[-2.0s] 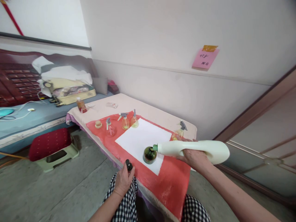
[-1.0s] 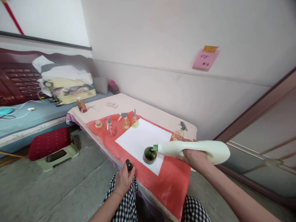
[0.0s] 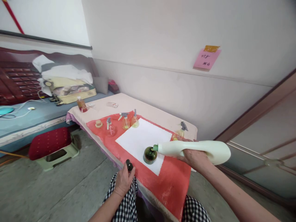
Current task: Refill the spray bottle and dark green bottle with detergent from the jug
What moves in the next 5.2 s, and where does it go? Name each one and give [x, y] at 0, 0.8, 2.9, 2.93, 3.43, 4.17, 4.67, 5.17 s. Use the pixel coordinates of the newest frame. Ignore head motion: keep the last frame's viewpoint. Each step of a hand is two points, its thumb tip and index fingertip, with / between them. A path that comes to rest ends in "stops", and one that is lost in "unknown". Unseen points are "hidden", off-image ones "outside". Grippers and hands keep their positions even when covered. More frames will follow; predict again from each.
white detergent jug: [195, 150] [195, 151] [156, 130] stops
dark green bottle: [150, 155] [150, 155] [160, 187] [160, 188] [155, 210] outside outside outside
black pump head: [129, 165] [129, 165] [124, 166] [122, 166] [131, 186] [150, 202] [153, 211] [144, 193]
left hand: [133, 167]/[130, 161] [134, 168]/[130, 162] [131, 168]/[128, 165] [130, 167]/[128, 165] [142, 191]/[139, 184] [155, 206]/[161, 203] outside/[163, 215] [158, 200]/[157, 193]

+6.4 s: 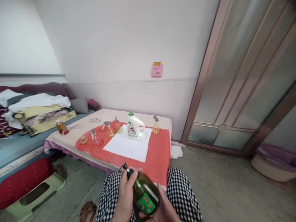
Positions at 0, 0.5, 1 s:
dark green bottle: [145, 194] [151, 198] [151, 183]
left hand: [136, 171]/[137, 168] [141, 174]/[141, 172] unknown
right hand: [157, 182]/[140, 188] [161, 184]/[144, 187] [163, 178]/[150, 176]

